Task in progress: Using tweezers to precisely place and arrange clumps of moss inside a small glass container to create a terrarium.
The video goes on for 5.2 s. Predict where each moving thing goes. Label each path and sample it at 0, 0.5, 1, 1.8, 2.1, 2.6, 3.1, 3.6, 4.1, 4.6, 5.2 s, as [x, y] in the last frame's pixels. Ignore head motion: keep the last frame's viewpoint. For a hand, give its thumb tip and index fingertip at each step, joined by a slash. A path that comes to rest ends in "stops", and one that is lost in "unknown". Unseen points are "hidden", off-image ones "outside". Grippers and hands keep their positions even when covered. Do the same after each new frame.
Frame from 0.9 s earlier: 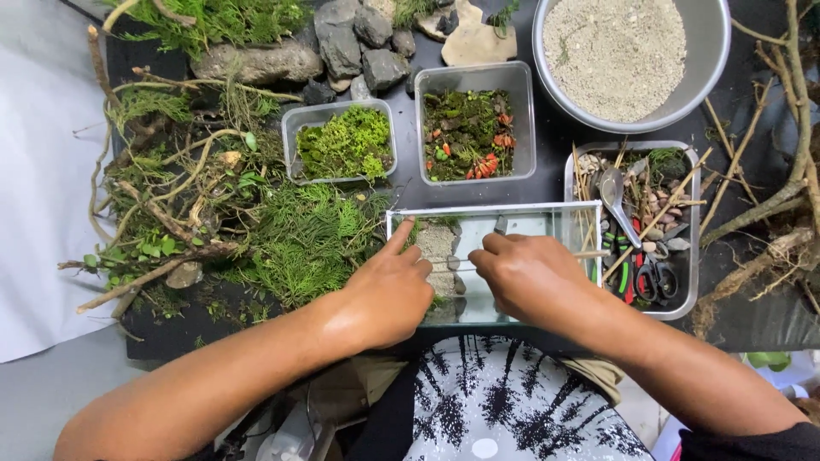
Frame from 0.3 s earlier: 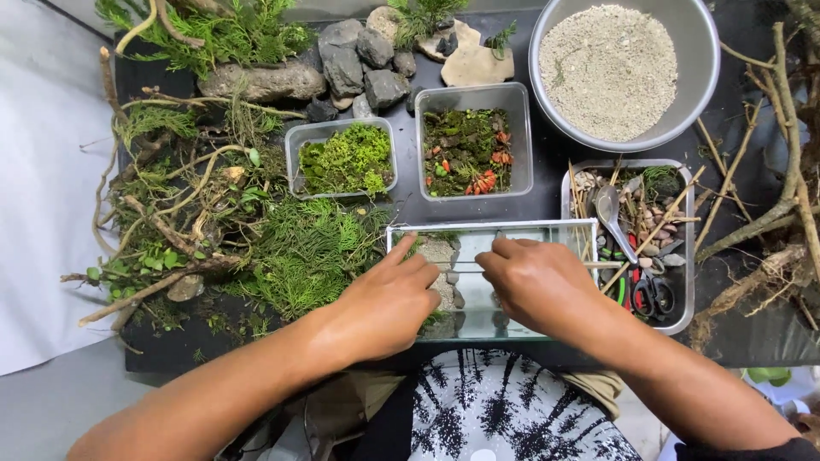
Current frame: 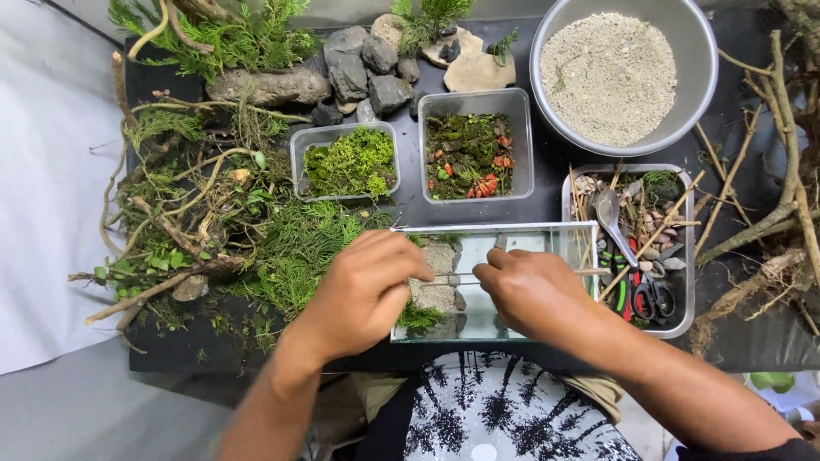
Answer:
long metal tweezers: [518, 274] [570, 282] [579, 292] [662, 250] [730, 260] [705, 225] [667, 201] [670, 200] [658, 200] [719, 207] [549, 321]
left hand: [393, 276]/[432, 284] [386, 279]/[391, 249] [398, 275]/[393, 239] [398, 276]/[391, 237] [395, 282]/[383, 242] [406, 281]/[406, 253] [405, 278]/[411, 255] [408, 279]/[414, 258] [401, 279]/[417, 261] [409, 283]/[415, 261] [533, 321]/[542, 295]
right hand: [496, 284]/[496, 292] [551, 286]/[544, 276] [564, 302]/[565, 279] [655, 268]/[672, 249] [727, 287]/[746, 270] [678, 229]/[678, 217] [647, 212]/[646, 205] [650, 220]/[644, 222] [646, 225]/[642, 219] [669, 221]/[669, 213] [545, 318]/[529, 303]

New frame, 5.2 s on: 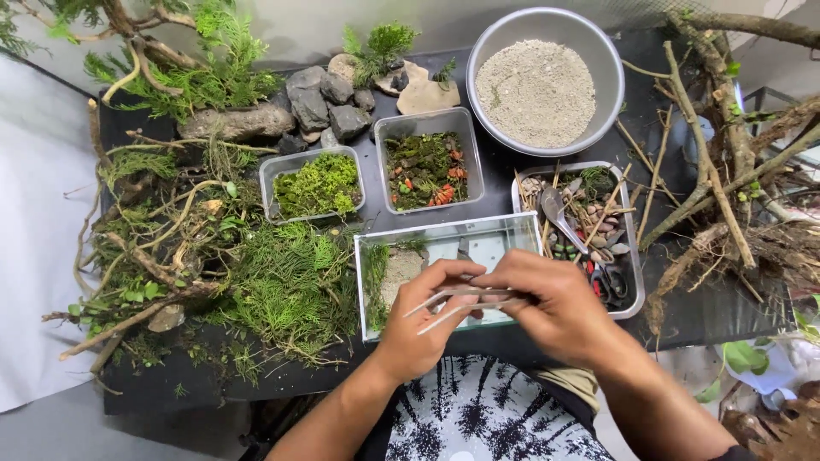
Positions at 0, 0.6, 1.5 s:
long metal tweezers: [493, 297] [518, 265] [523, 276]
left hand: [476, 296]/[484, 274] [406, 264]/[422, 253] [405, 264]/[405, 264]
right hand: [489, 295]/[474, 283] [518, 279]/[510, 248] [517, 287]/[516, 265]

